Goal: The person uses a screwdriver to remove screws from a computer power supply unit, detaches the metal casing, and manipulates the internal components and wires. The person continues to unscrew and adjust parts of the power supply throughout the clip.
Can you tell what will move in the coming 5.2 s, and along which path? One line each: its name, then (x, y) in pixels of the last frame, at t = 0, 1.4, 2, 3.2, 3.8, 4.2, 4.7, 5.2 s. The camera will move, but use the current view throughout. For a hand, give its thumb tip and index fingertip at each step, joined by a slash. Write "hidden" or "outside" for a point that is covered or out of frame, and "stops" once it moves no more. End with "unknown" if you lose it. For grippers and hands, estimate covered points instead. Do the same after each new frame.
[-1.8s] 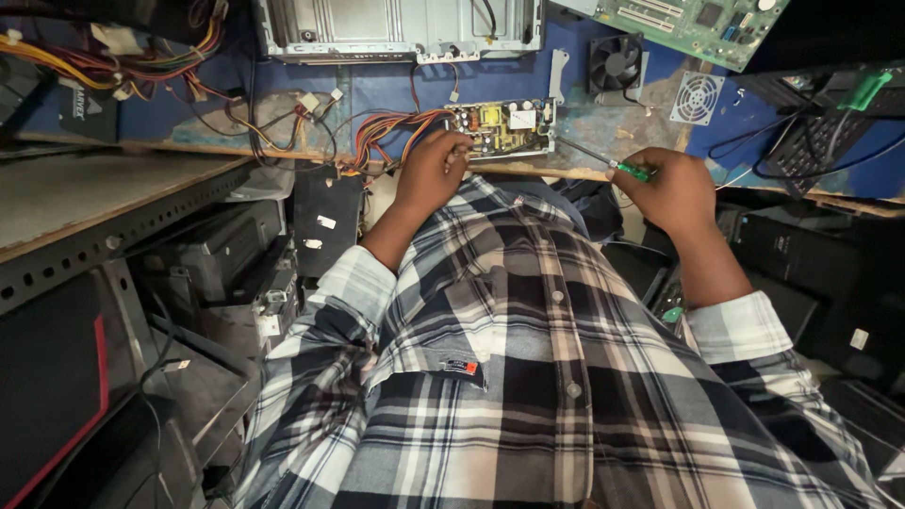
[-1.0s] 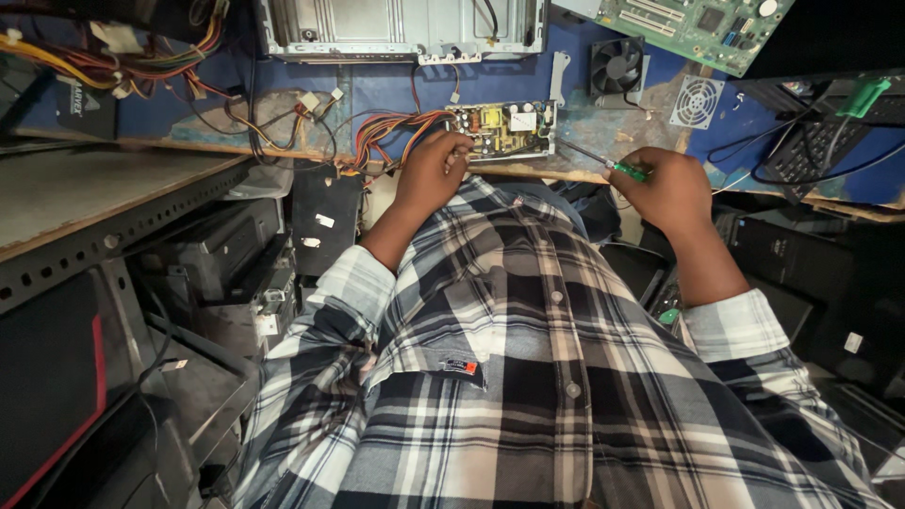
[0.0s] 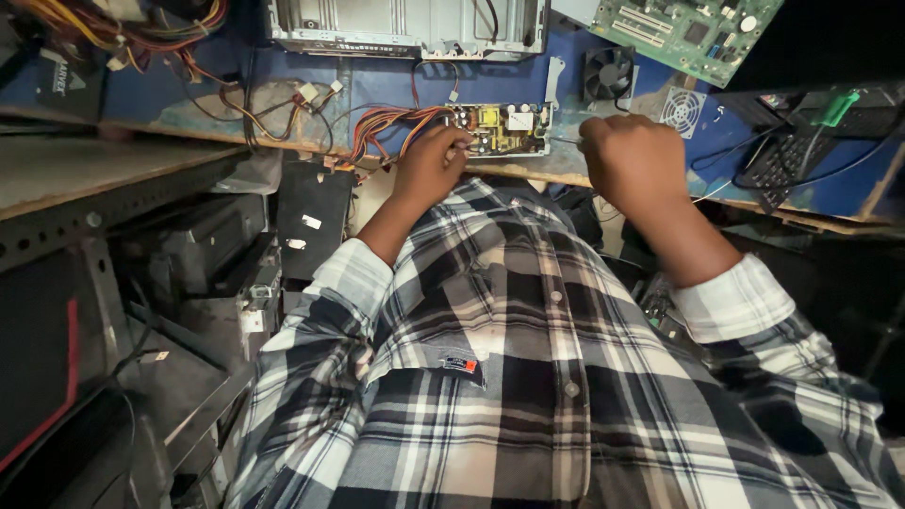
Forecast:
green-handled screwdriver: (581, 143) (581, 168) (611, 192) (566, 185) (556, 183) (553, 182) stops
left hand: (466, 154)/(469, 140) (479, 149)/(481, 139) (510, 152)/(512, 137) (474, 136)/(478, 119) (488, 147)/(495, 131) (486, 142)/(491, 126) (482, 135)/(490, 121) (485, 125)/(500, 118)
right hand: (584, 144)/(592, 140) (593, 183)/(609, 165) (638, 211)/(639, 203) (586, 208)/(580, 201) (589, 199)/(576, 207) (575, 201)/(567, 197) (572, 195)/(566, 197) (570, 193)/(565, 195)

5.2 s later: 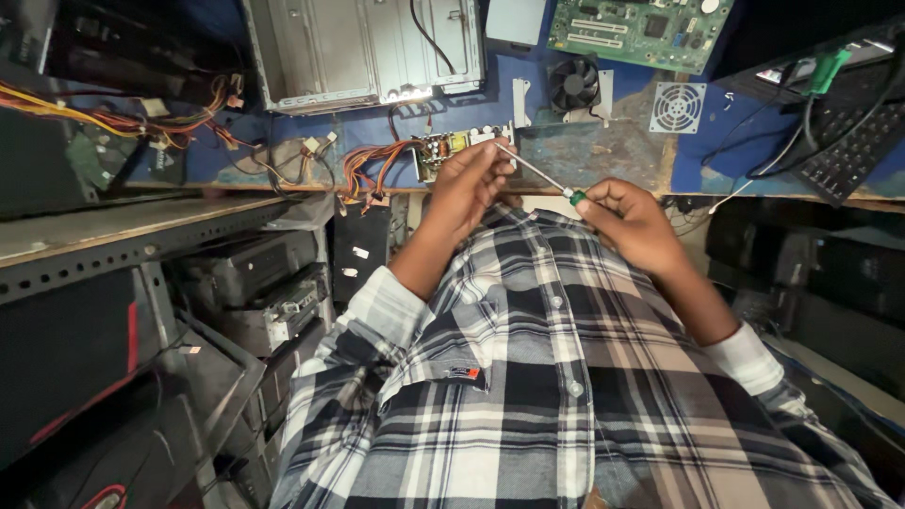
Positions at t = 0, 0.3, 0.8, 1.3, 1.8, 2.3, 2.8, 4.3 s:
green-handled screwdriver: (563, 189) (575, 195) (579, 195) (581, 187) (549, 155) (544, 128) (529, 134) hidden
left hand: (488, 150)/(505, 142) (526, 156)/(540, 154) (554, 171)/(559, 154) (556, 169)/(563, 161) (547, 173)/(541, 137) (542, 147)/(550, 114) (533, 144)/(535, 94) (527, 148)/(525, 94)
right hand: (583, 205)/(581, 208) (587, 214)/(605, 207) (585, 212)/(606, 205) (582, 201)/(601, 188) (544, 139)/(564, 108) (547, 145)/(560, 119) (538, 147)/(533, 116) (524, 153)/(518, 129)

